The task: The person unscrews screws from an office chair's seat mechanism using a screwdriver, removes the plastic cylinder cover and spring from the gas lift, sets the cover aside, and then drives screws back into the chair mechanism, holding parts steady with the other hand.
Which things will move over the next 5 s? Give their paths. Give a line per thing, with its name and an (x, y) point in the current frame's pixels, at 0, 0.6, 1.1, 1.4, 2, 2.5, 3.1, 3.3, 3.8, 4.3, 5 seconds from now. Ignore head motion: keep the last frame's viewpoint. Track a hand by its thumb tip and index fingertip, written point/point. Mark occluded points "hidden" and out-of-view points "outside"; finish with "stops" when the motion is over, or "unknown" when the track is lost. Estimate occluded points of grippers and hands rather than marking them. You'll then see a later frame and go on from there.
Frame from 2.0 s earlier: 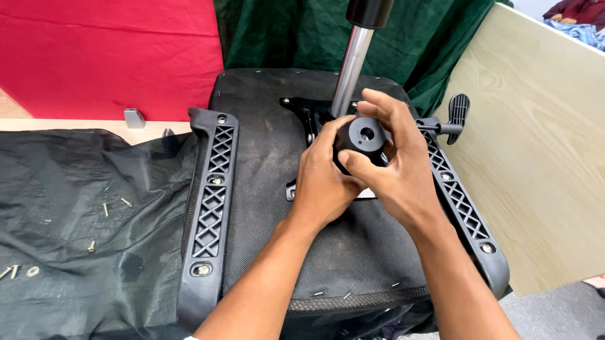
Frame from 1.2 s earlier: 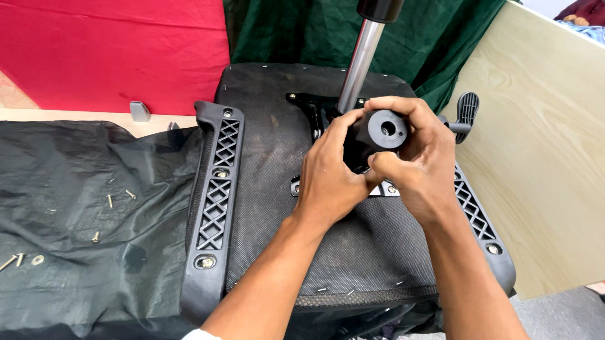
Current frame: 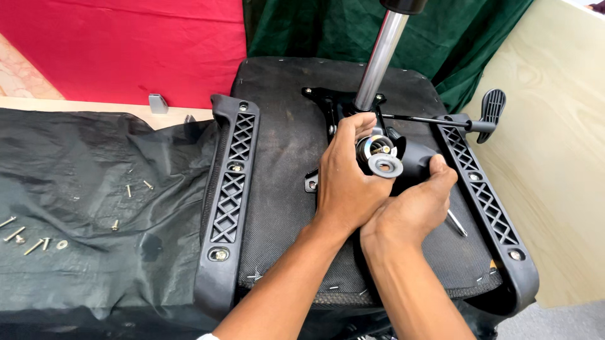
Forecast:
black plastic tension knob cap: (417, 164) (414, 193) (415, 196) (421, 194) (418, 198) (417, 197) (414, 200) (409, 204) (388, 189) (295, 156) (122, 132)
steel coil spring: (377, 149) (391, 154) (387, 154) (385, 154) (380, 154) (395, 126) (419, 165) (396, 165) (380, 185) (269, 164) (106, 140)
round metal spring washer: (385, 165) (411, 172) (422, 175) (410, 196) (409, 200) (406, 199) hidden hidden hidden hidden hidden
left hand: (394, 157)/(372, 116) (404, 176)/(395, 92) (408, 174)/(390, 84) (404, 147)/(389, 73) (390, 175)/(380, 137) (419, 138)/(401, 108) (449, 181)/(421, 158) (444, 193)/(412, 138) (408, 231)/(395, 148) (315, 194)/(294, 141) (146, 152)/(118, 117)
right hand: (444, 162)/(423, 156) (438, 189)/(414, 176) (432, 194)/(405, 180) (440, 199)/(419, 182) (433, 201)/(407, 181) (431, 199)/(404, 183) (427, 186)/(407, 172) (425, 185)/(399, 169) (394, 186)/(378, 169) (328, 149)/(291, 148) (123, 167)/(137, 153)

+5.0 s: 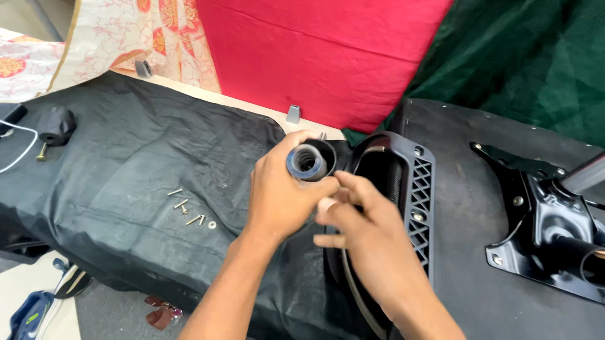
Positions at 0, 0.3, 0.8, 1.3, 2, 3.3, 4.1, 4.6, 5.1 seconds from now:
black plastic tension knob cap: (320, 157) (274, 160) (257, 184) (252, 188) stops
steel coil spring: (307, 161) (271, 162) (257, 181) stops
black plastic cylinder sleeve: (579, 259) (579, 259) (579, 259) (579, 259) (579, 259) outside (400, 165) (310, 193) (291, 197)
left hand: (332, 179)/(316, 139) (286, 175)/(269, 149) (268, 192)/(249, 171) (279, 181)/(234, 155) (380, 168)/(341, 137) outside (421, 175)/(392, 160) (322, 202)/(305, 187) (302, 209)/(282, 192)
right hand: (325, 196)/(321, 177) (266, 236)/(297, 205) (256, 241)/(283, 210) (258, 240)/(281, 212) (408, 210)/(405, 207) outside (483, 251)/(470, 240) (432, 234)/(423, 227) (432, 230)/(425, 224)

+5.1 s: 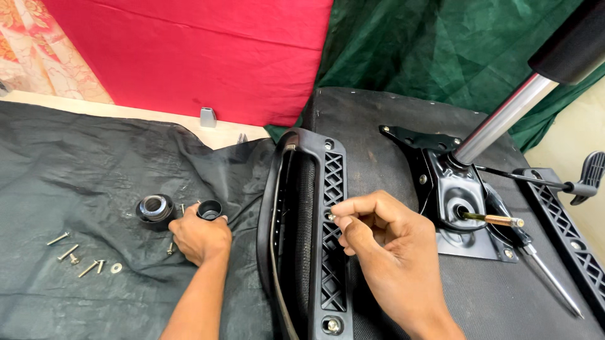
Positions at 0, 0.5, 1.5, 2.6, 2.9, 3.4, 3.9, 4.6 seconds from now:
black plastic cylinder sleeve: (210, 211) (196, 187) (138, 215) (152, 207) stops
black-handled screwdriver: (523, 243) (523, 243) (523, 243) (523, 243) (500, 223) (577, 254) (571, 195) (529, 205)
left hand: (226, 220)/(199, 207) (216, 189)/(183, 184) (162, 206)/(122, 206) (305, 171)/(266, 157) (376, 196)/(353, 179) (405, 235)/(397, 220) (423, 229)/(423, 215) (416, 227)/(414, 217)
right hand: (343, 220)/(336, 215) (349, 224)/(340, 219) (342, 227)/(334, 222) (547, 210)/(542, 204) (487, 219)/(510, 207) (547, 215)/(540, 192) (496, 180)/(571, 118) (485, 158)/(567, 102)

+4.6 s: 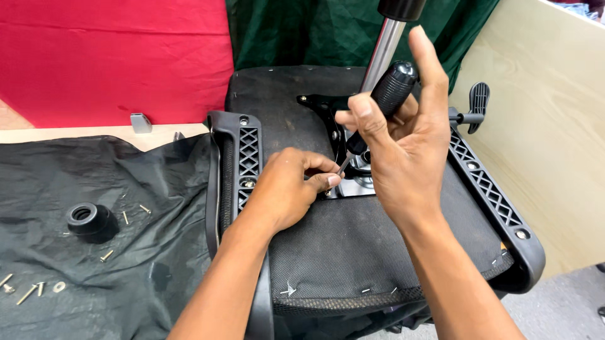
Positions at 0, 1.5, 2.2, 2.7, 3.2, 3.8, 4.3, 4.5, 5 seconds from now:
black-handled screwdriver: (369, 127) (376, 128) (400, 150) (397, 149) (374, 141) (374, 142) (379, 141) (375, 141) (360, 161)
left hand: (337, 179)/(338, 171) (329, 178)/(330, 169) (331, 183)/(331, 173) (331, 181)/(331, 172) (330, 180)/(333, 172) (337, 168)/(334, 166) (334, 201)/(344, 183) (342, 200)/(346, 182) (342, 198)/(345, 184)
right hand: (355, 100)/(410, 39) (360, 102)/(371, 51) (363, 103)/(389, 65) (367, 90)/(393, 58) (352, 89)/(378, 57) (364, 96)/(395, 56) (373, 88)/(402, 57) (394, 87)/(403, 57) (385, 98)/(398, 66)

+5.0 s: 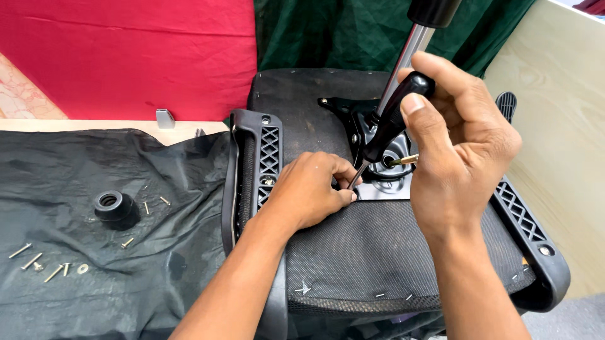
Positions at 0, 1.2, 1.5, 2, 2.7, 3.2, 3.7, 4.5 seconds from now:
black-handled screwdriver: (381, 140) (387, 141) (372, 136) (379, 137) (410, 142) (403, 138) (416, 138) (419, 144)
small metal screw: (348, 192) (349, 192) (349, 191) (348, 191) (353, 190) (351, 190) (359, 196) (356, 194)
left hand: (352, 197)/(356, 183) (356, 199)/(355, 186) (358, 196)/(355, 182) (359, 197)/(350, 186) (362, 200)/(353, 189) (362, 199)/(354, 189) (335, 168)/(350, 161) (343, 181)/(347, 175)
right hand: (403, 95)/(417, 64) (388, 78)/(410, 56) (357, 86)/(377, 56) (365, 89)/(382, 56) (402, 101)/(429, 55) (408, 98)/(430, 57) (433, 105)/(446, 64) (435, 106)/(454, 66)

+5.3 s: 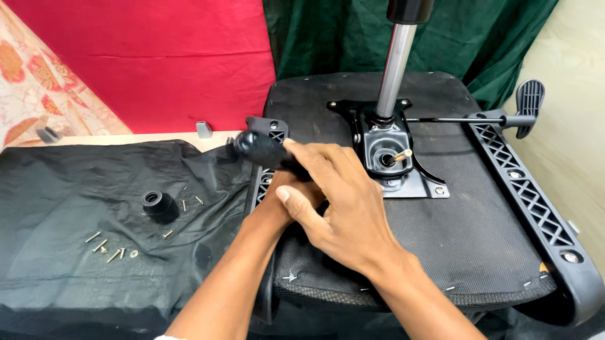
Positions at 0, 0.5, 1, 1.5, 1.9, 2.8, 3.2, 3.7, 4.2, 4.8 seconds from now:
black-handled screwdriver: (288, 161) (339, 133) (348, 126) (347, 133) (349, 132) (356, 143) (353, 139) (357, 141) (358, 141) (362, 143)
left hand: (336, 177)/(332, 166) (339, 189)/(341, 181) (347, 180)/(351, 177) (347, 185)/(349, 178) (349, 182)/(348, 180) (343, 198)/(350, 182) (347, 200)/(347, 184) (344, 199)/(342, 188) (344, 199)/(341, 189) (345, 199)/(335, 189)
right hand: (292, 189)/(293, 144) (318, 120)/(341, 76) (334, 110)/(367, 51) (334, 95)/(369, 61) (341, 93)/(349, 60) (341, 97)/(358, 64) (349, 92)/(359, 60) (344, 96)/(361, 58) (335, 99)/(360, 58) (352, 95)/(371, 57)

